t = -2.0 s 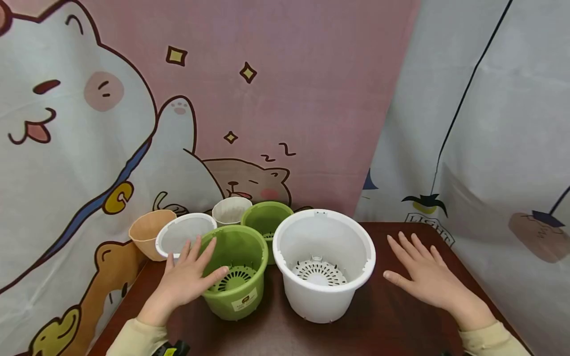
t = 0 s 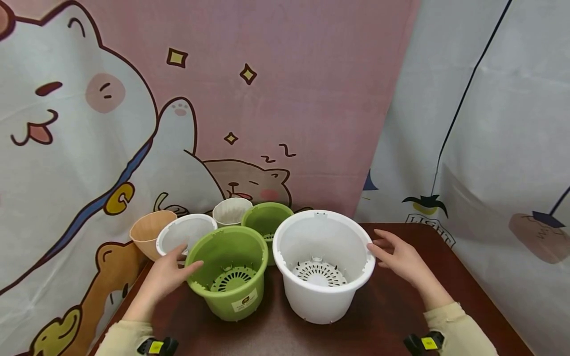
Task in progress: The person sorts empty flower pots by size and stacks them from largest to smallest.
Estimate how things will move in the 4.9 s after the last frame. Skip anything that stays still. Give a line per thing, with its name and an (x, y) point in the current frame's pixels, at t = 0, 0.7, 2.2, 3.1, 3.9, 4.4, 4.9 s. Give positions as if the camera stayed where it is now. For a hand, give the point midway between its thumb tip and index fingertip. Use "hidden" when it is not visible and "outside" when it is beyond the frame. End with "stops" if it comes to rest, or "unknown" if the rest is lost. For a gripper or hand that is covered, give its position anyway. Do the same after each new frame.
large green flower pot: (229, 273) (229, 273) (227, 273) (215, 262) (219, 226) (236, 212) (260, 206)
left hand: (200, 254) (201, 258) (196, 261) (178, 250) (177, 212) (195, 201) (218, 193)

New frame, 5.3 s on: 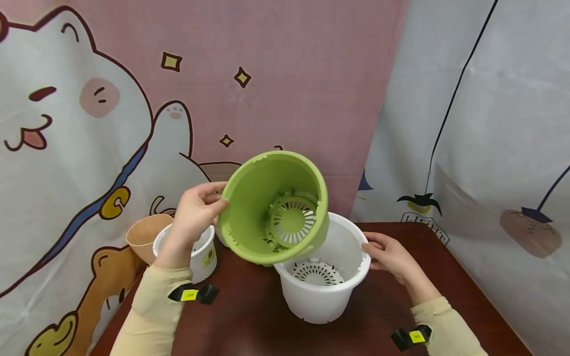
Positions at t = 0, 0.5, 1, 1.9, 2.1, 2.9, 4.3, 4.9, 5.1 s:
large green flower pot: (275, 208) (296, 211) (310, 224) (318, 238) (319, 240) (320, 245) stops
left hand: (235, 193) (257, 194) (274, 203) (288, 217) (289, 219) (291, 226) (290, 216) (276, 218) (272, 220)

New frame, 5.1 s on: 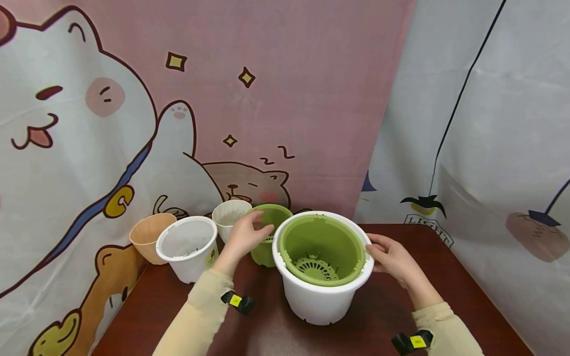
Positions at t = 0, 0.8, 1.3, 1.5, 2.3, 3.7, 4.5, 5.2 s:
medium green flower pot: (266, 235) (266, 235) (266, 235) (266, 235) (266, 235) (265, 233) (260, 234) (255, 229)
left hand: (275, 220) (257, 227) (251, 228) (249, 227) (248, 227) (253, 234) (245, 237) (236, 233)

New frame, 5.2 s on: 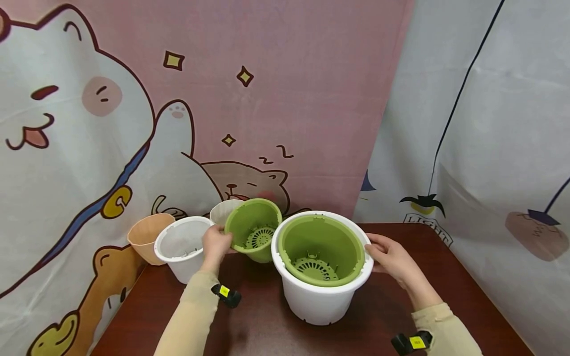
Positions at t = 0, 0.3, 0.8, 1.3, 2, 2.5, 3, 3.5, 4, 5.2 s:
medium green flower pot: (254, 230) (251, 226) (248, 211) (247, 201) (261, 188) (288, 190) (306, 212) (314, 227) (317, 234) (322, 244)
left hand: (235, 233) (231, 230) (223, 218) (221, 207) (230, 192) (256, 189) (277, 202) (288, 212) (292, 217) (300, 224)

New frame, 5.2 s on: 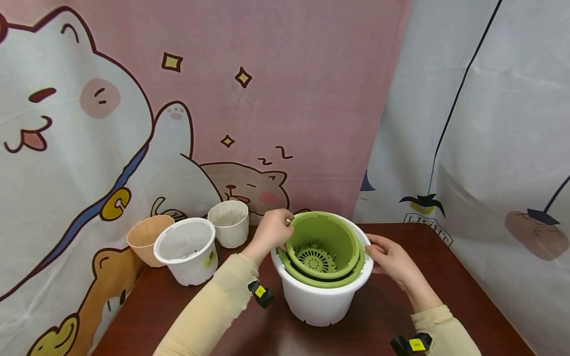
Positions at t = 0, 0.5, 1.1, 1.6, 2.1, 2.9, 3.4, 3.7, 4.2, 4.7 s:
left hand: (300, 225) (302, 224) (295, 216) (292, 224) (287, 229) (281, 238) (273, 242) (267, 246) (257, 250) (240, 250)

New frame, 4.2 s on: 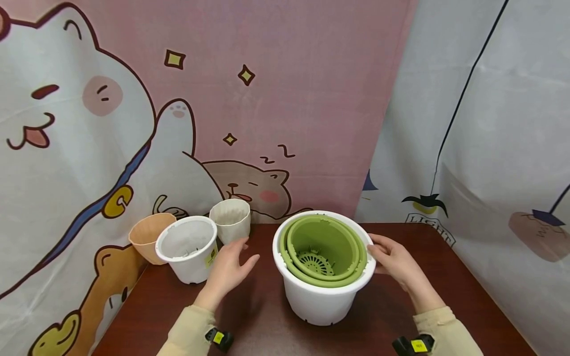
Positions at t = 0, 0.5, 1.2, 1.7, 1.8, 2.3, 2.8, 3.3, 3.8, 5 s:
left hand: (258, 248) (241, 249) (210, 250) (188, 246) (183, 246) (168, 251) (164, 253) (164, 250) (169, 247) (168, 253)

